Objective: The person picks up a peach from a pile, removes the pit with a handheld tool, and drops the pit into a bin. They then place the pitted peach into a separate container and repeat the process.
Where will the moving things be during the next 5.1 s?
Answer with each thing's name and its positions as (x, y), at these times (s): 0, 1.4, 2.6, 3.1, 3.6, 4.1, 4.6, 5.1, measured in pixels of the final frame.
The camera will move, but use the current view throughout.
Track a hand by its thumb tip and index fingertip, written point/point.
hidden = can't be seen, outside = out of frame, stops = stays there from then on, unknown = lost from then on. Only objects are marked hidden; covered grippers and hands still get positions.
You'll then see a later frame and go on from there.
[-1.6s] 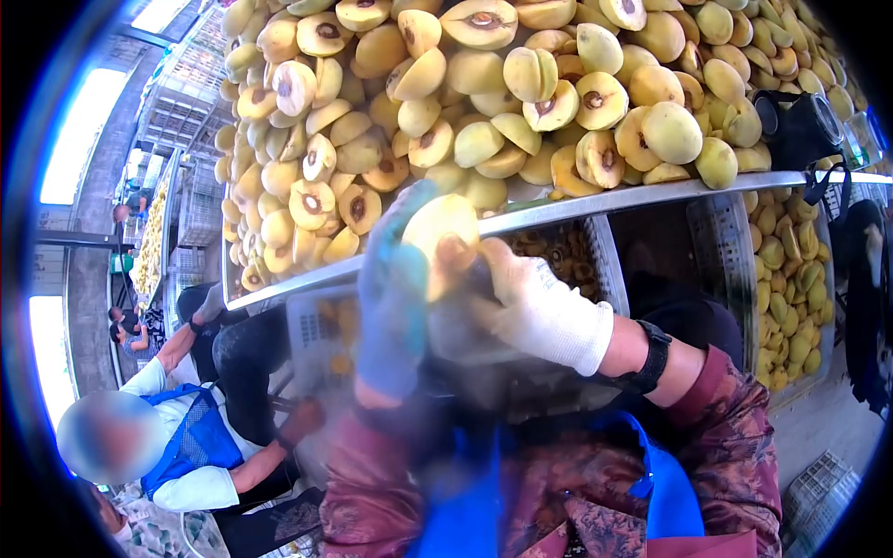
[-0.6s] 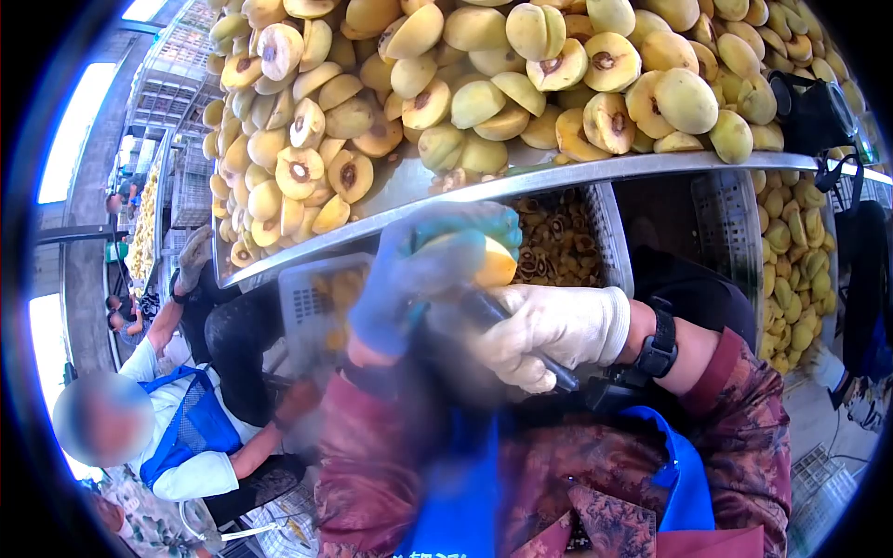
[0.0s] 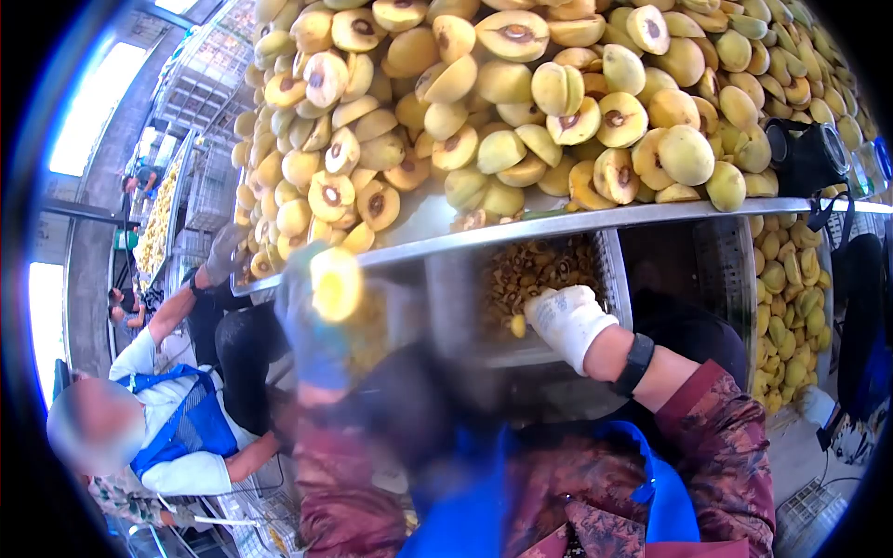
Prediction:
black-handled pitting tool: hidden (499, 272) (497, 311) (518, 333) (480, 327) (557, 265) (679, 215) (650, 223)
yellow peach half: hidden (419, 232) (485, 267) (490, 280) (452, 269) (365, 319) hidden hidden
left hand: (303, 271)/(318, 248) (368, 203)/(416, 192) (469, 247)/(492, 222) (484, 258)/(511, 236) (397, 245)/(458, 223) (300, 313)/(293, 293) (509, 306)/(498, 294) (510, 308)/(501, 297)
right hand: (542, 322)/(535, 318) (490, 301)/(492, 267) (485, 334)/(489, 292) (502, 366)/(498, 362) (481, 345)/(471, 308) (569, 276)/(568, 257) (638, 228)/(646, 196) (614, 242)/(621, 203)

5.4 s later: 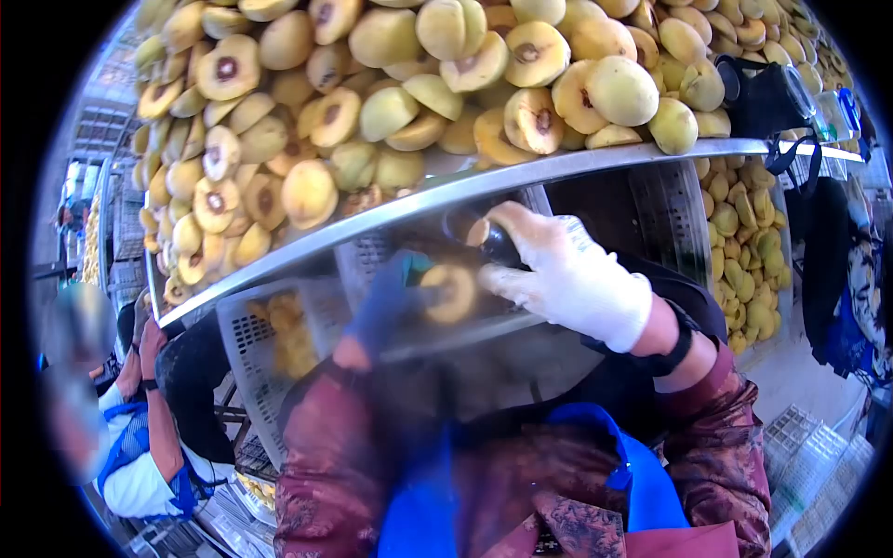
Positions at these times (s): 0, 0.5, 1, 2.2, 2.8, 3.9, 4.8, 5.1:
black-handled pitting tool: (495, 241) (404, 279) (413, 278) (400, 323) (398, 338) (398, 369) (383, 343) (385, 327)
yellow peach half: (448, 293) (379, 337) (350, 297) (367, 316) (366, 305) (374, 301) (328, 274) (211, 335)
left hand: (446, 288)/(438, 273) (348, 311)/(366, 272) (274, 263)/(319, 224) (291, 289)/(334, 236) (355, 291)/(371, 239) (325, 299)/(387, 248) (289, 261)/(329, 215) (177, 316)/(203, 277)
right hand: (488, 274)/(487, 235) (384, 325)/(373, 254) (385, 317)/(406, 265) (396, 354)/(393, 307) (392, 365)/(383, 314) (399, 412)/(418, 399) (383, 358)/(371, 314) (461, 294)/(451, 282)

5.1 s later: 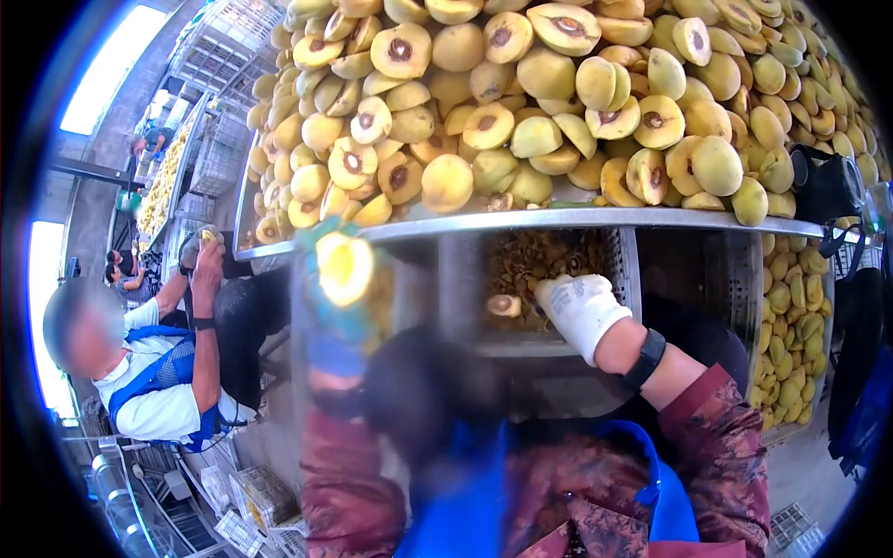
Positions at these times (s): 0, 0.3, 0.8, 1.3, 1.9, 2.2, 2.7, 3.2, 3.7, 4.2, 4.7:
black-handled pitting tool: (506, 307) (514, 294) (527, 269) (523, 271) (520, 298) (512, 302) (535, 324) (541, 302) (525, 291) (567, 219) (576, 214)
yellow peach half: (446, 181) (446, 181) (439, 183) (504, 239) (517, 254) (524, 257) (531, 266) (355, 275) hidden hidden hidden
yellow peach half: hidden hidden hidden (454, 189) (454, 189) (454, 189) (454, 189) (454, 189) (458, 182) (525, 224) (537, 239)
left hand: (299, 243)/(332, 221) (438, 206)/(401, 157) (402, 154)/(433, 143) (461, 215)/(492, 185) (481, 225)/(502, 199) (512, 230)/(520, 211) (504, 224)/(539, 215) (345, 238)/(320, 215) (465, 196)/(451, 162) (523, 242)/(519, 194) (513, 223)/(531, 180)
right hand: (555, 306)/(548, 294) (544, 302)/(544, 292) (512, 294)/(519, 262) (519, 293)/(532, 263) (512, 326)/(520, 286) (507, 337)/(504, 300) (536, 372)/(531, 371) (561, 310)/(555, 292) (520, 316)/(520, 281) (543, 238)/(546, 208) (543, 224)/(531, 215)

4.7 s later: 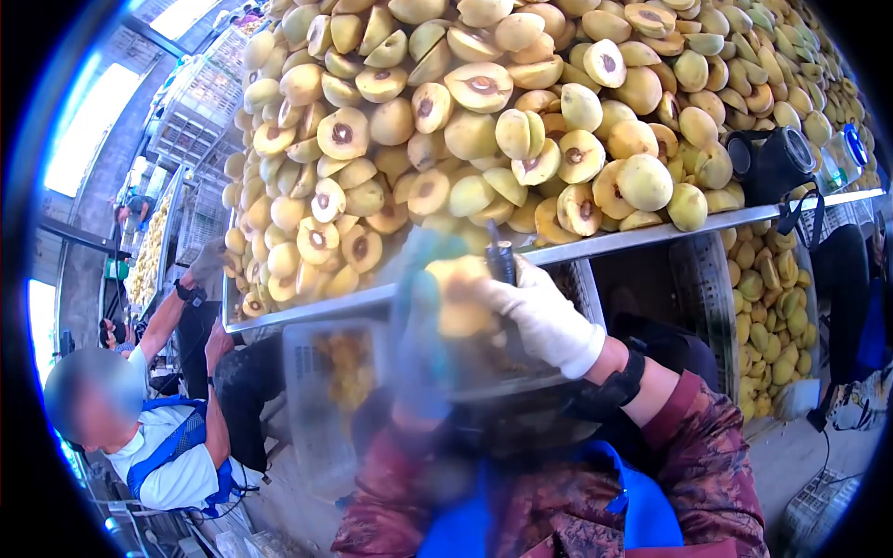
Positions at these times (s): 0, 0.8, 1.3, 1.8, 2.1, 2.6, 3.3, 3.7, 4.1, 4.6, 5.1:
black-handled pitting tool: (501, 265) (471, 329) (462, 336) (466, 347) (465, 360) (461, 364) (463, 344) (465, 332) (467, 323) (462, 310) (467, 324)
yellow peach half: (462, 296) (448, 313) (449, 318) (455, 322) (455, 332) (442, 316) hidden hidden hidden hidden hidden
yellow peach half: (428, 191) (428, 191) (428, 191) (428, 191) (428, 191) (428, 191) (428, 191) (429, 191) (381, 243) (428, 294) (446, 303)
left hand: (433, 288)/(452, 246) (427, 301)/(426, 271) (437, 305)/(426, 270) (433, 299)/(443, 272) (447, 292)/(468, 294) (395, 279)/(444, 264) (413, 208)/(393, 192) (430, 196)/(413, 184) (350, 231)/(383, 216) (378, 265)/(429, 251) (444, 281)/(447, 259)
right hand: (469, 281)/(464, 272) (470, 354)/(476, 324) (464, 358)/(463, 331) (461, 370)/(460, 346) (464, 392)/(460, 376) (456, 407)/(454, 399) (497, 366)/(489, 358) (481, 363)/(477, 348) (456, 345)/(460, 314) (459, 329)/(472, 304) (466, 340)/(475, 316)

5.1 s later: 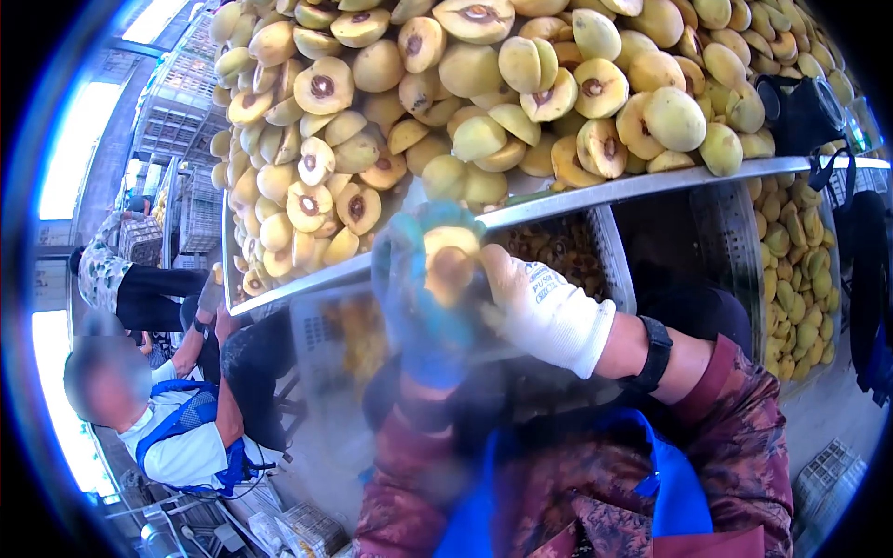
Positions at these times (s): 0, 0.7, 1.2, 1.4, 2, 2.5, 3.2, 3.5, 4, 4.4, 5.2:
black-handled pitting tool: (479, 285) (498, 308) (481, 318) (481, 308) (490, 290) (498, 275) (490, 284) (488, 302) (517, 233) (510, 224) (487, 244)
yellow peach half: (451, 264) (479, 272) (476, 270) (454, 254) hidden hidden hidden hidden hidden hidden hidden
greenish-yellow peach half: (444, 177) (444, 177) (444, 177) (444, 177) (444, 177) (411, 207) (459, 271) (465, 286) (471, 248) (470, 251) (429, 241)
left hand: (445, 238)/(449, 210) (487, 239)/(496, 239) (461, 240)/(473, 224) (418, 223)/(457, 202) (422, 196)/(391, 162) (362, 185)/(398, 168) (435, 246)/(461, 226) (422, 251)/(454, 247) (453, 244)/(417, 191) (441, 253)/(449, 210) (413, 219)/(405, 187)
right hand: (479, 304)/(488, 275) (483, 342)/(478, 313) (479, 356)/(509, 348) (464, 342)/(473, 324) (536, 309)/(527, 305) (492, 305)/(490, 269) (491, 305)/(495, 271) (484, 325)/(489, 289) (477, 255)/(486, 225) (502, 242)/(500, 210) (463, 271)/(477, 223)

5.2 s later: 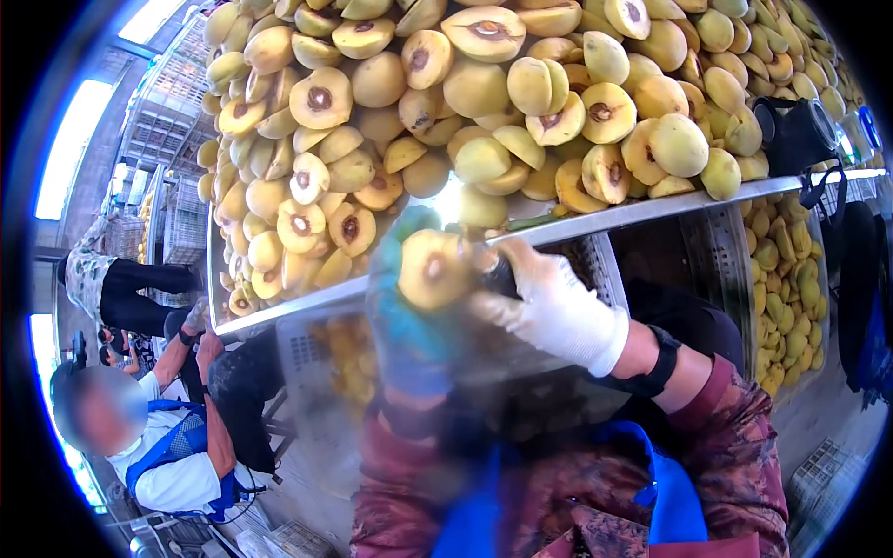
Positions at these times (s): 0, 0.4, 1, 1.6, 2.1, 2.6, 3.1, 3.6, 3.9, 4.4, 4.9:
black-handled pitting tool: (497, 275) (476, 287) (474, 320) (475, 327) (472, 330) (483, 328) (493, 339) (517, 351) (523, 364) (550, 367) (549, 370)
greenish-yellow peach half: (434, 269) (447, 280) (452, 299) (466, 300) (458, 294) (466, 291) (479, 300) (492, 297) (501, 315) (518, 311) (524, 313)
left hand: (420, 248)/(410, 213) (410, 261)/(435, 226) (404, 293)/(423, 242) (425, 272)/(453, 247) (448, 283)/(448, 242) (456, 274)/(457, 244) (480, 286)/(490, 253) (526, 308)/(528, 267) (526, 325)/(536, 283) (540, 323)/(551, 276) (545, 324)/(558, 275)
right hand: (474, 303)/(485, 252) (474, 311)/(487, 283) (476, 346)/(469, 311) (470, 350)/(479, 317) (469, 366)/(460, 326) (473, 363)/(468, 335) (488, 379)/(486, 364) (495, 389)/(498, 378) (505, 402)/(516, 396) (527, 401)/(536, 391) (533, 407)/(542, 402)

